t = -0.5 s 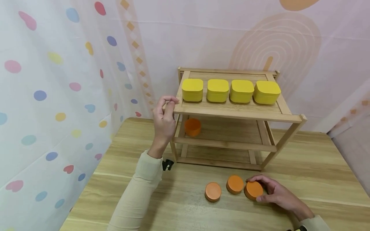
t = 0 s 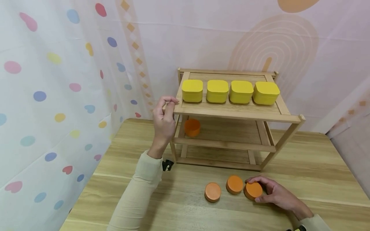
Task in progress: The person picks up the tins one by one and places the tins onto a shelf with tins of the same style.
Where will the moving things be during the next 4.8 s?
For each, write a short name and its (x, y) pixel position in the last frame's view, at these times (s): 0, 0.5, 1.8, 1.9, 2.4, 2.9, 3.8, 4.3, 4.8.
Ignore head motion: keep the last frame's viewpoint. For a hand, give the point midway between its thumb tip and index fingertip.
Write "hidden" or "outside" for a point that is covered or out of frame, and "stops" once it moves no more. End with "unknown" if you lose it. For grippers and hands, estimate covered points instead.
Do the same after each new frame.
round orange tin: (253, 191) (253, 191) (254, 190) (254, 190) (255, 185) (257, 179) (256, 169) (251, 163) (238, 155)
right hand: (243, 190) (243, 189) (244, 187) (244, 187) (244, 182) (247, 176) (246, 167) (242, 163) (231, 161)

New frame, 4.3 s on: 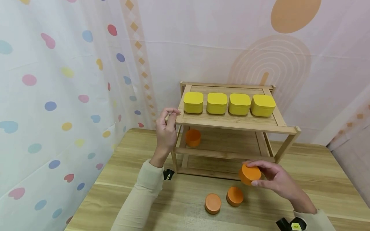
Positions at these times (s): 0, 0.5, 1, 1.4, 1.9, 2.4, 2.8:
round orange tin: (250, 173) (237, 165) (228, 155) (221, 150) (215, 143) (210, 141) (209, 140)
right hand: (241, 174) (231, 171) (221, 162) (213, 157) (205, 148) (200, 147) (200, 145)

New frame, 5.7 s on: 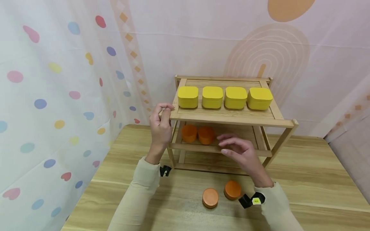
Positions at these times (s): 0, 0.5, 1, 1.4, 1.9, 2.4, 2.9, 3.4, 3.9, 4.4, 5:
right hand: (212, 148) (219, 159) (228, 168) (232, 178) (228, 187) (226, 190) (226, 195) stops

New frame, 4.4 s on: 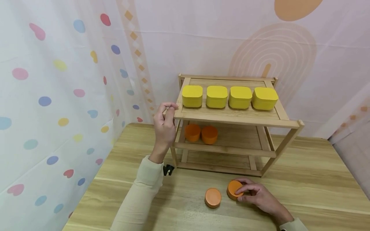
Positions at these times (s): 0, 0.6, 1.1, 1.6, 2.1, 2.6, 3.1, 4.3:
round orange tin: (235, 190) (236, 189) (235, 188) (234, 183) (234, 176) (231, 173) (230, 171) (230, 146)
right hand: (229, 194) (229, 193) (229, 191) (227, 187) (228, 180) (225, 178) (225, 177) (223, 152)

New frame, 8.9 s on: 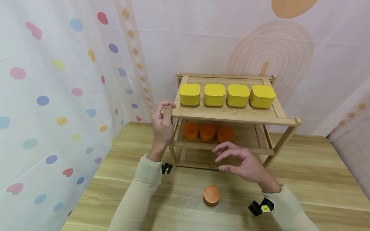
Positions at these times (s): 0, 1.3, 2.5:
right hand: (210, 165) (206, 195) (206, 200)

